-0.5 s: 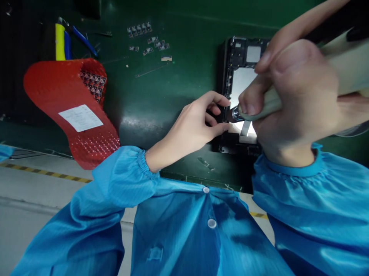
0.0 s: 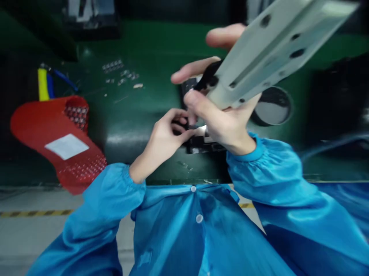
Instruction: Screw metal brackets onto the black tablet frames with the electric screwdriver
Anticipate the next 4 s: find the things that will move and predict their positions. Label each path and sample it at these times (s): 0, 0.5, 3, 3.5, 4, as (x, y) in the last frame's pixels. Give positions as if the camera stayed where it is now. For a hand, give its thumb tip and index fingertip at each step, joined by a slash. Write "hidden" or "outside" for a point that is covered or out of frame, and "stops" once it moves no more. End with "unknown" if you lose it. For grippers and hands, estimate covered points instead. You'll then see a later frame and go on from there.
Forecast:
grey electric screwdriver: (265, 54) outside hidden outside outside
black tablet frame: (203, 123) (214, 107) (217, 111) (177, 24) outside
left hand: (197, 132)/(189, 120) (196, 131)/(185, 109) (201, 153)/(201, 130) (126, 36)/(116, 11) (160, 17)/outside
right hand: (192, 95)/(208, 49) (349, 62)/outside unknown

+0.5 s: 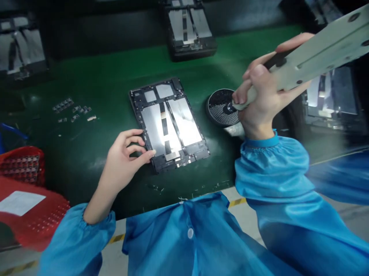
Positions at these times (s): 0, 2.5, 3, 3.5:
grey electric screwdriver: (311, 60) hidden (294, 74) (304, 64)
black tablet frame: (169, 125) (171, 129) (101, 69) (54, 37)
left hand: (156, 153)/(143, 133) (170, 171)/(164, 149) (45, 96)/(35, 74) (102, 56)/(70, 31)

